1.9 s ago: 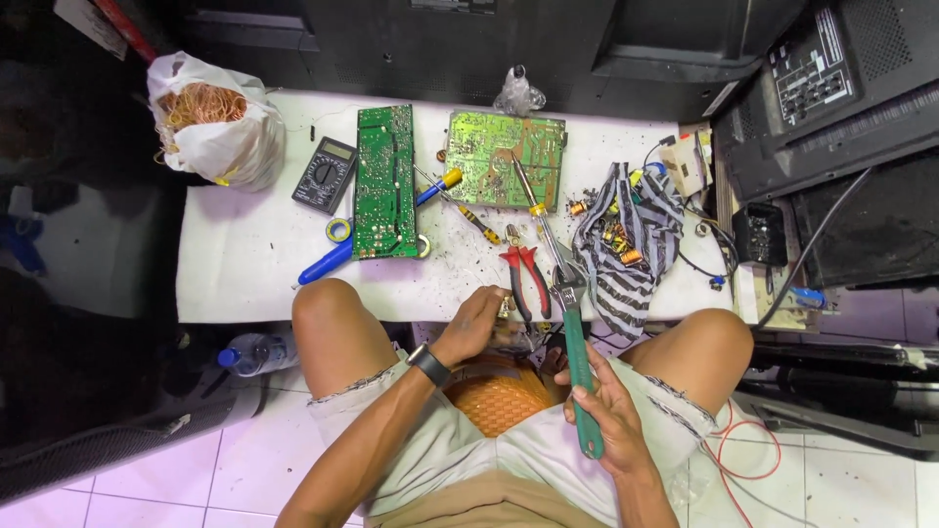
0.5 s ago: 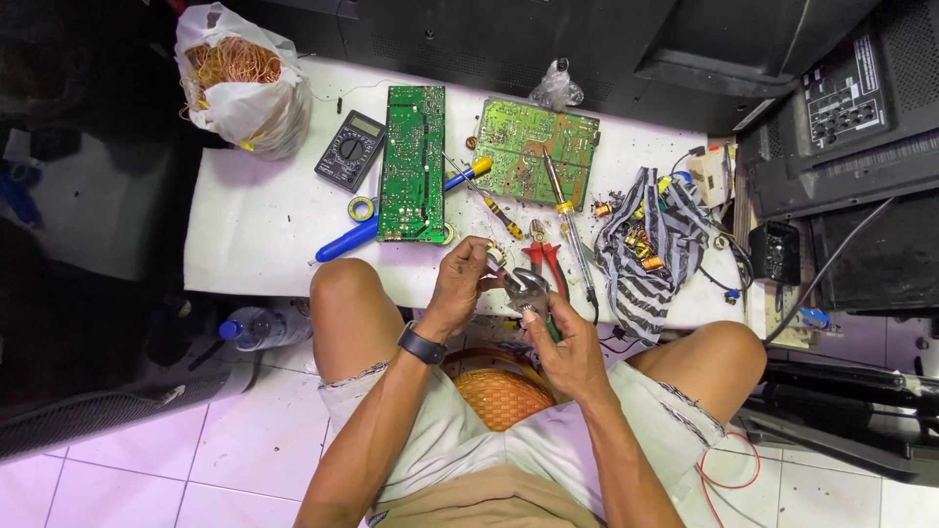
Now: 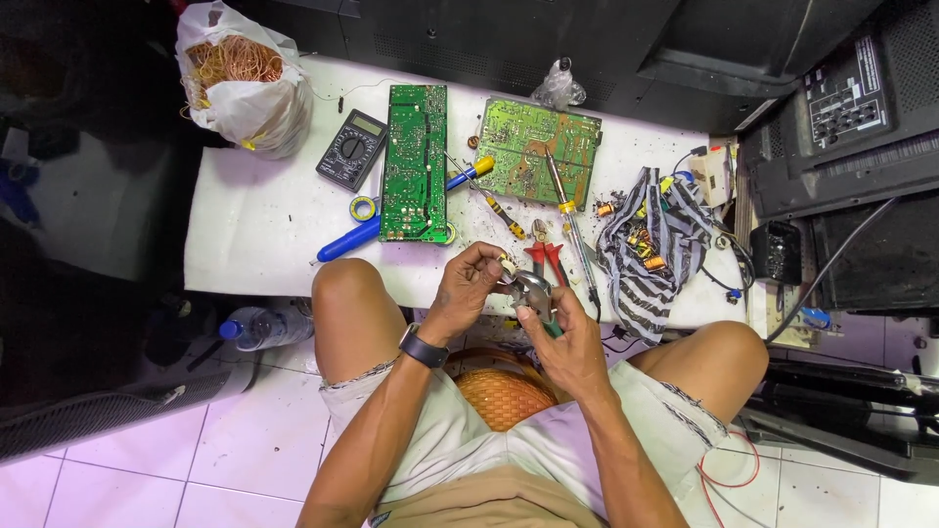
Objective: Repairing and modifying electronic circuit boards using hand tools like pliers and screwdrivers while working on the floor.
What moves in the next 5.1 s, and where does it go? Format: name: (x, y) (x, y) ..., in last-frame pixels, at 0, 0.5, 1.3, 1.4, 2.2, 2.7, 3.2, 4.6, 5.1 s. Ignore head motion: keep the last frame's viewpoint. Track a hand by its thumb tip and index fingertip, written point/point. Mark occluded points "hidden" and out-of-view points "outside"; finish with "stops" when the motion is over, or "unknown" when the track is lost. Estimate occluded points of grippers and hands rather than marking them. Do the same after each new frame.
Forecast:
green-handled adjustable wrench: (547, 318) (546, 316) (548, 316) (550, 317) (519, 314) (526, 324) (513, 346) (505, 339) (506, 308)
red-handled cutting pliers: (544, 258) (544, 258) (544, 258) (544, 258) (544, 258) (544, 258) (544, 258) (591, 282) (600, 300)
small transformer component: (508, 268) (507, 264) (507, 263) (507, 263) (523, 252) (537, 268) (522, 278) (540, 257) (534, 270)
left hand: (499, 260)/(507, 260) (499, 259)/(504, 258) (500, 260)/(503, 258) (500, 260)/(503, 258) (536, 334)/(531, 318) (521, 337)/(521, 315) (502, 325)/(507, 299) (539, 306)/(531, 311) (523, 321)/(515, 336)
right hand: (526, 312)/(537, 313) (527, 310)/(532, 323) (522, 307)/(528, 315) (518, 305)/(530, 315) (530, 313)/(523, 296) (510, 323)/(514, 314) (515, 324)/(517, 328) (580, 322)/(611, 295) (613, 337)/(620, 306)

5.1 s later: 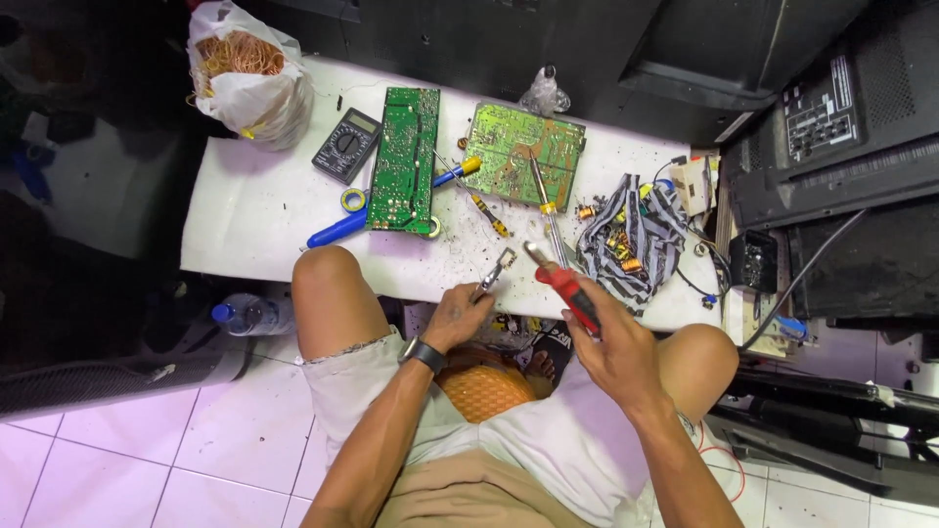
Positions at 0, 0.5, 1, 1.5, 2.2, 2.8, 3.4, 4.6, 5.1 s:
green-handled adjustable wrench: (478, 293) (468, 286) (471, 284) (474, 283) (468, 279) (454, 287) (465, 282) (462, 267) (468, 270)
red-handled cutting pliers: (565, 286) (542, 251) (543, 241) (558, 247) (543, 261) (506, 244) (510, 250) (517, 244) (517, 244)
small transformer component: (506, 258) (495, 248) (494, 248) (498, 250) hidden hidden hidden (547, 239) (531, 259)
left hand: (493, 306)/(486, 321) (481, 291)/(479, 300) (481, 287)/(480, 295) (486, 290)/(483, 303) (482, 282)/(477, 297) (468, 236)/(476, 250) (470, 239)/(474, 251) (475, 264)/(460, 222) (481, 271)/(468, 232)
right hand: (570, 317)/(576, 287) (544, 279)/(547, 241) (540, 274)/(548, 233) (552, 282)/(566, 246) (546, 301)/(554, 260) (494, 274)/(512, 252) (501, 272)/(519, 255) (549, 250)/(547, 232) (548, 267)/(534, 243)

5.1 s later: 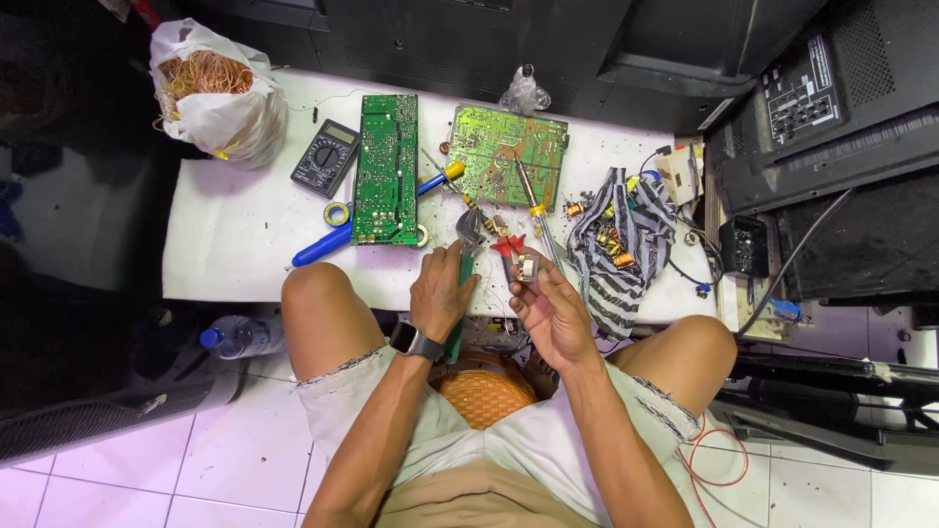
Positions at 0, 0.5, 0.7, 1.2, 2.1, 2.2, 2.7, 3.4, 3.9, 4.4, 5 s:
green-handled adjustable wrench: (462, 282) (460, 288) (460, 288) (460, 288) (494, 289) (500, 286) (503, 315) (501, 310) (502, 308) (504, 307) (468, 320)
small transformer component: (525, 268) (510, 274) (499, 273) (460, 262) (440, 256) (445, 255) (457, 262) (456, 257) (466, 259) (462, 256) (468, 251)
left hand: (475, 281)/(459, 243) (504, 282)/(506, 250) (495, 286)/(494, 255) (468, 264)/(456, 247) (455, 258)/(443, 231) (459, 260)/(439, 230) (453, 258)/(460, 238) (453, 256)/(456, 227) (458, 263)/(462, 233) (463, 268)/(435, 216) (475, 296)/(485, 310)
right hand: (543, 275)/(527, 251) (529, 272)/(511, 261) (523, 270)/(506, 265) (475, 268)/(473, 272) (487, 283)/(477, 277) (493, 282)/(489, 270) (484, 294)/(483, 311) (485, 301)/(489, 311) (479, 301)/(493, 309) (484, 297)/(492, 302) (479, 326)/(488, 286)

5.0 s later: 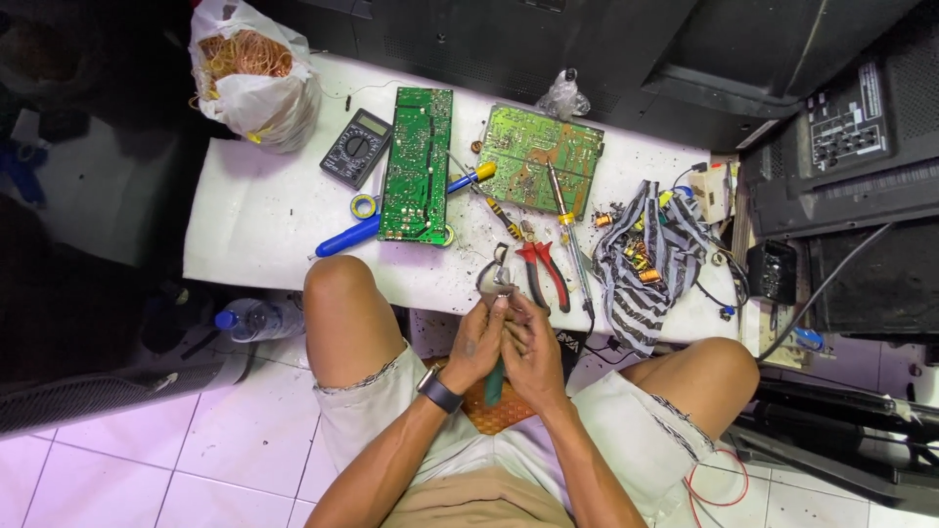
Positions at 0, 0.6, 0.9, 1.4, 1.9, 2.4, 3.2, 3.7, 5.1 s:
green-handled adjustable wrench: (496, 326) (477, 302) (485, 296) (487, 289) (489, 291) (488, 285) (475, 284) (484, 276) (455, 293)
red-handled cutting pliers: (538, 261) (542, 264) (542, 263) (613, 263) (625, 256) (625, 251) (536, 293) (579, 300) (592, 312)
small transformer component: (500, 255) (502, 254) (508, 260) (507, 259) (509, 262) (509, 257) (495, 246) (544, 252) (537, 292)
left hand: (505, 302)/(513, 316) (493, 296)/(488, 292) (499, 297)/(488, 298) (497, 295)/(487, 287) (496, 298)/(488, 288) (495, 295)/(488, 287) (489, 287)/(475, 279) (510, 274)/(513, 255) (502, 300)/(509, 284)
right hand: (505, 332)/(518, 293) (544, 302)/(562, 281) (529, 300)/(554, 263) (595, 312)/(643, 254) (589, 280)/(644, 227) (593, 278)/(647, 224) (534, 339)/(528, 317) (563, 332)/(568, 328) (618, 351)/(587, 324)

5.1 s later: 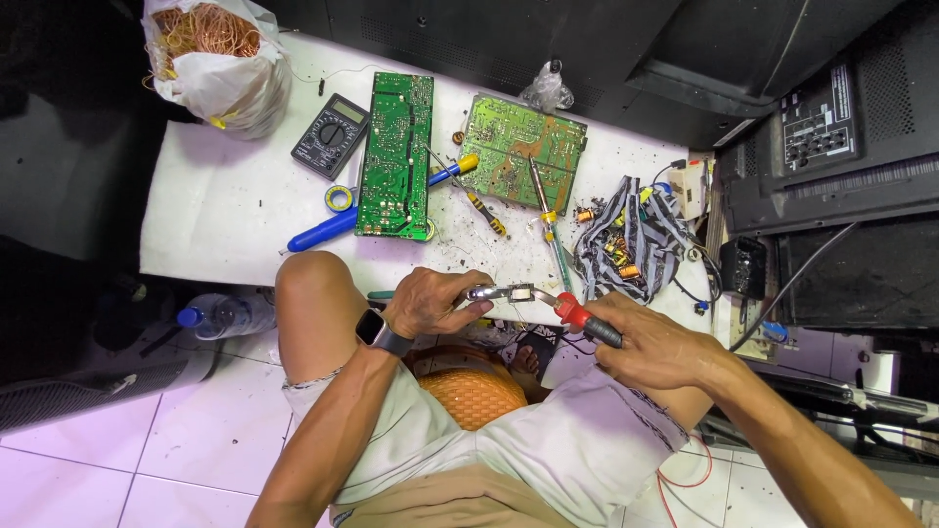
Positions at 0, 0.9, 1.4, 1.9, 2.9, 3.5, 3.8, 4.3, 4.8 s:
green-handled adjustable wrench: (437, 295) (461, 260) (482, 270) (481, 269) (476, 275) (469, 269) (463, 270) (465, 270) (470, 277)
red-handled cutting pliers: (577, 314) (501, 265) (524, 221) (554, 212) (554, 225) (607, 243) (620, 236) (540, 247) (522, 219)
small transformer component: (521, 293) (489, 219) (509, 229) (533, 221) (498, 235) (492, 235) (485, 231) (489, 236) (496, 251)
left hand: (486, 301)/(493, 284) (454, 263)/(484, 247) (491, 275)/(485, 231) (500, 265)/(505, 226) (472, 250)/(484, 285) (469, 250)/(466, 289) (465, 245)/(465, 283) (470, 245)/(467, 282) (485, 247)/(475, 284)
right hand: (601, 353)/(571, 325) (498, 289)/(506, 275) (506, 229)/(505, 236) (551, 223)/(535, 231) (534, 260)/(536, 247) (592, 251)/(587, 245) (596, 238)/(600, 217) (556, 270)/(550, 260) (513, 241)/(511, 239)

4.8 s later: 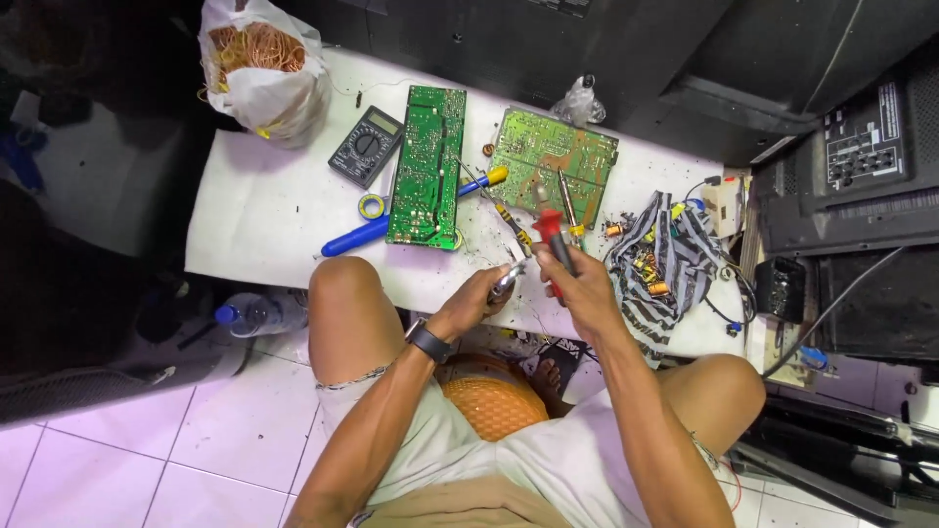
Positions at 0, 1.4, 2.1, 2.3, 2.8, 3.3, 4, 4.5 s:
green-handled adjustable wrench: (497, 289) (488, 269) stops
red-handled cutting pliers: (552, 233) (531, 247) (554, 241) (557, 242) (552, 257) (536, 292) (539, 329) (557, 374)
small transformer component: (524, 264) (518, 264) (518, 253) (511, 250) (502, 245) (502, 258) (488, 242) (517, 266)
strip of white tape: hidden hidden hidden hidden (521, 270) (509, 294) (510, 343) (533, 385)
left hand: (513, 260)/(501, 296) (528, 269)/(530, 259) (516, 266)/(521, 245) (516, 260)/(521, 240) (499, 246)/(509, 236) (500, 248)/(506, 255) (483, 240)/(486, 230) (516, 266)/(518, 251)
right hand: (542, 255)/(539, 253) (520, 278)/(526, 255) (526, 267)/(533, 261) (527, 263)/(534, 263) (529, 275)/(531, 274) (512, 308)/(514, 311) (519, 357)/(524, 351) (545, 398)/(558, 394)

